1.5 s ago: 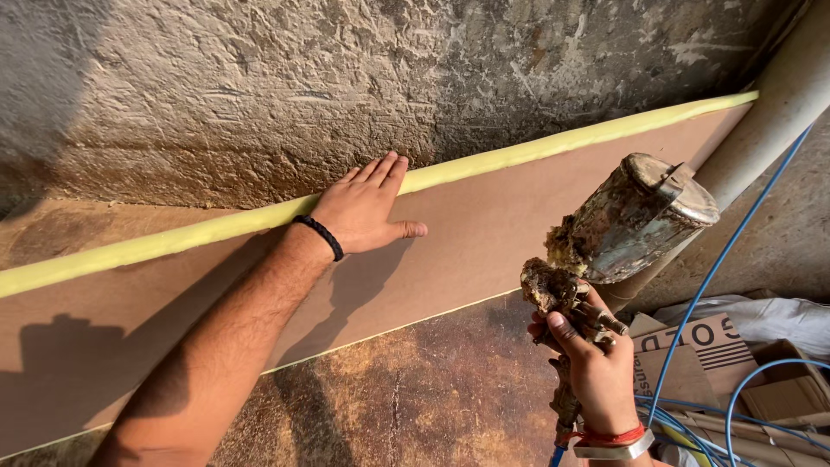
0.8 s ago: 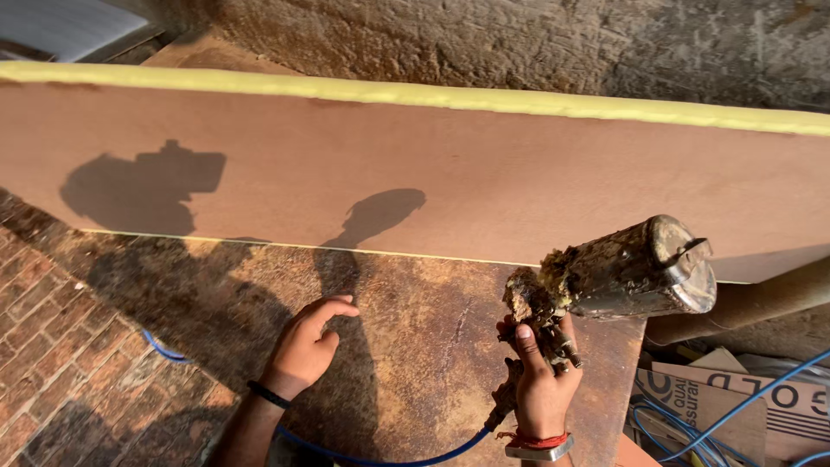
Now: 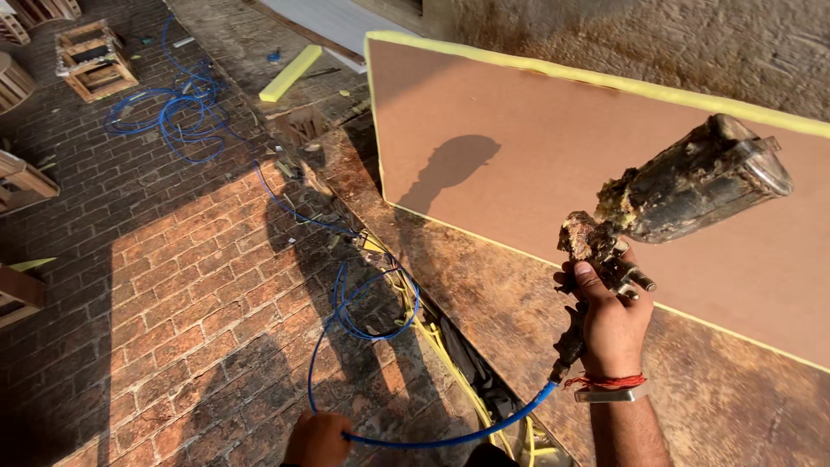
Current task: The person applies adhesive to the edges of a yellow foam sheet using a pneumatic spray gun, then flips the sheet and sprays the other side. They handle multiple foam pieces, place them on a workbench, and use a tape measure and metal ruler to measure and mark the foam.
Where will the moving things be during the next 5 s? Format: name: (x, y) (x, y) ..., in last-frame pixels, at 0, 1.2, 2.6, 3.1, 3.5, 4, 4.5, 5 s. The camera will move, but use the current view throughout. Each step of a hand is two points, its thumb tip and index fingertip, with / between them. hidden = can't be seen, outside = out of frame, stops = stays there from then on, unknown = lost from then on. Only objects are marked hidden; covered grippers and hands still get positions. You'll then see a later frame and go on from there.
glue-encrusted metal spray gun: (635, 218) (355, 77) (375, 123) stops
dark blue air hose: (357, 438) (232, 141) (296, 176) (301, 213) (303, 221) stops
left hand: (352, 441)/(345, 446) (231, 132)/(229, 125) (267, 144)/(284, 144) (237, 197)/(261, 205) (228, 240)/(252, 249) (208, 341)/(239, 352) (289, 275)/(308, 281) (338, 367)/(356, 376)
right hand: (583, 266)/(596, 241) (326, 105)/(348, 97) (352, 148)/(372, 152) (212, 314)/(216, 333) (186, 349)/(190, 364) (154, 425)/(172, 435) (118, 450)/(135, 459) (188, 457)/(216, 464)

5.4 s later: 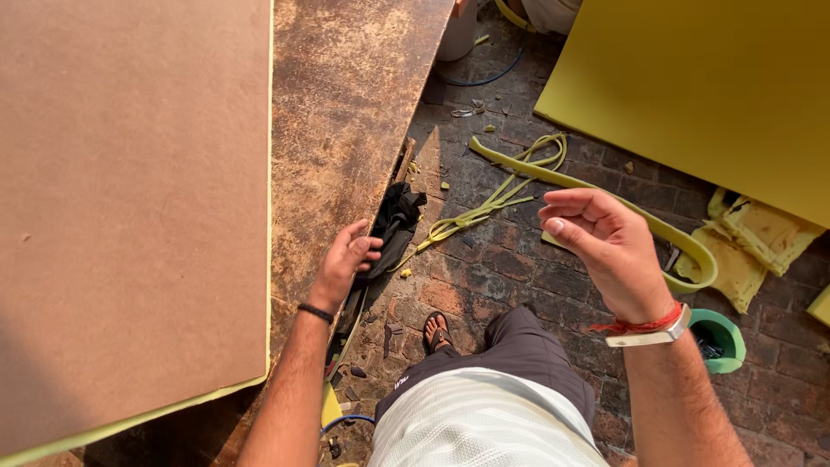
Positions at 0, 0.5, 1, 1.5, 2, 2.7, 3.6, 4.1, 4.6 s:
long board covered with yellow foam: (134, 214) (134, 214) (134, 214) (134, 214) (134, 214) (134, 214) outside outside outside
left hand: (362, 238)/(362, 222) (500, 77)/(484, 78) outside/(579, 5) (602, 7)/(603, 18) outside outside outside outside outside
right hand: (555, 225)/(549, 201) (704, 177)/(699, 165) outside outside (683, 65)/(670, 56) (358, 14)/(356, 17) outside outside outside

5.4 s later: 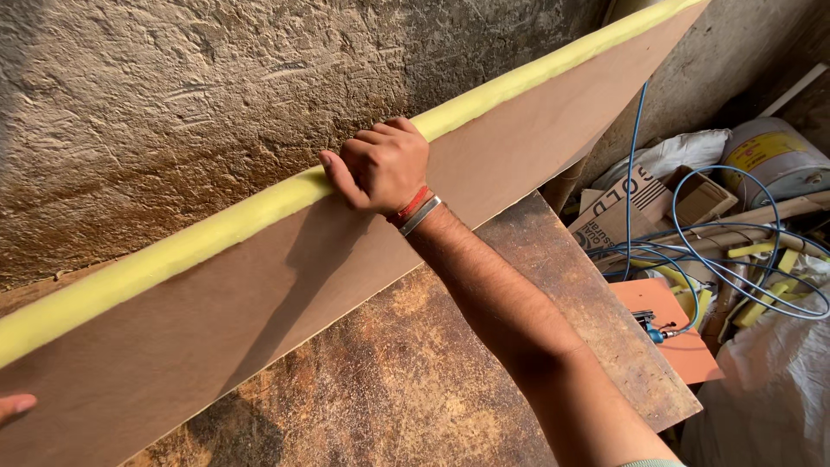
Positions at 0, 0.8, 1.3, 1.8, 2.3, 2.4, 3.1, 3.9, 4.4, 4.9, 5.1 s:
long board covered with yellow foam: (331, 246) (307, 287) (358, 326) stops
left hand: (121, 376)/(76, 337) (92, 405)/(86, 370) outside outside/(365, 420) (493, 447)/(476, 410) (507, 438)/(493, 407) (665, 395)/(645, 373) (640, 434)/(612, 417) (634, 431)/(607, 412) outside outside
right hand: (329, 154)/(354, 167) (331, 295)/(341, 285) (402, 443)/(419, 426) outside outside/(681, 455) outside/(690, 459) (681, 353)/(688, 329) (646, 287)/(643, 264) (629, 307)/(635, 273) (513, 457)/(498, 425) outside/(426, 459)

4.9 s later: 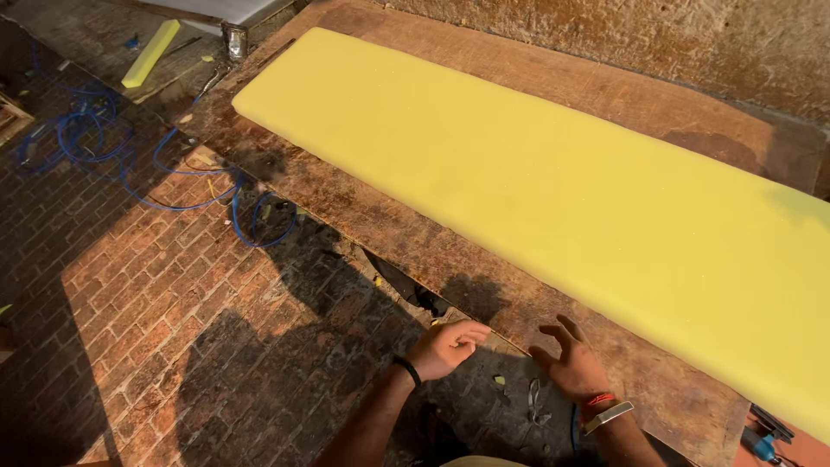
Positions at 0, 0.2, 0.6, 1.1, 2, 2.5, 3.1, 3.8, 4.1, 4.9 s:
glue-encrusted metal spray gun: (231, 52) (231, 52) (231, 52) (231, 52) (243, 68) (227, 45) (188, 313) outside outside outside
left hand: (467, 345)/(485, 334) (367, 332)/(370, 345) (269, 311)/(269, 312) (242, 196)/(244, 186) (248, 95)/(243, 95) (222, 93)/(228, 79) (172, 299)/(188, 291) (423, 422)/(433, 433) (526, 429)/(539, 434) (746, 448)/(796, 442)
right hand: (532, 350)/(543, 329) (467, 306)/(476, 290) (405, 242)/(414, 236) (314, 137)/(324, 132) (280, 102)/(288, 103) (241, 140)/(256, 142) (212, 308)/(248, 328) outside outside outside

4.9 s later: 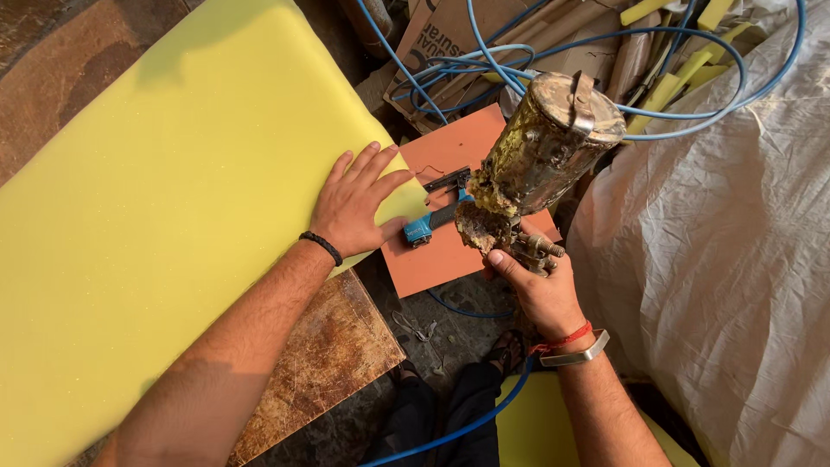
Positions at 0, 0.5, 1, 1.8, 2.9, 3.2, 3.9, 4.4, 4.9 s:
glue-encrusted metal spray gun: (525, 175) (524, 175) (517, 176) (530, 183) (542, 233) (539, 231) (529, 280) (460, 362) outside
left hand: (403, 223)/(407, 175) (387, 225)/(404, 180) (392, 229)/(404, 182) (398, 227)/(408, 178) (422, 203)/(422, 185) (425, 205)/(417, 194) (425, 155)/(411, 133) (392, 260)/(368, 196) (140, 465)/(152, 458)
right hand: (494, 253)/(496, 229) (493, 248)/(489, 232) (491, 252)/(489, 226) (499, 256)/(500, 234) (501, 293)/(502, 265) (499, 292)/(499, 269) (493, 328)/(502, 299) (459, 381)/(484, 329) (111, 297)/(146, 244)

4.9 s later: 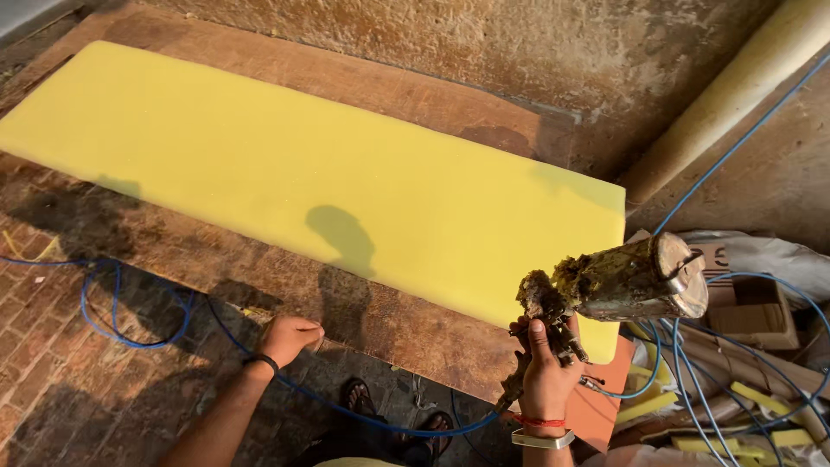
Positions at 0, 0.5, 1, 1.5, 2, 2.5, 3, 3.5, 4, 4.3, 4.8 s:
glue-encrusted metal spray gun: (590, 296) (326, 169) (179, 130) (64, 77) (38, 50) (26, 73) (33, 92) (48, 107) stops
dark blue air hose: (259, 363) (199, 370) (82, 397) outside outside (29, 253) (45, 270) stops
left hand: (327, 328)/(323, 327) (203, 340)/(221, 340) (34, 379)/(33, 363) outside outside outside outside outside outside outside outside
right hand: (538, 321)/(546, 307) (296, 209)/(309, 189) (159, 154)/(176, 144) (42, 106)/(63, 95) (20, 71)/(34, 63) outside/(22, 105) (12, 114)/(42, 104) outside outside outside outside

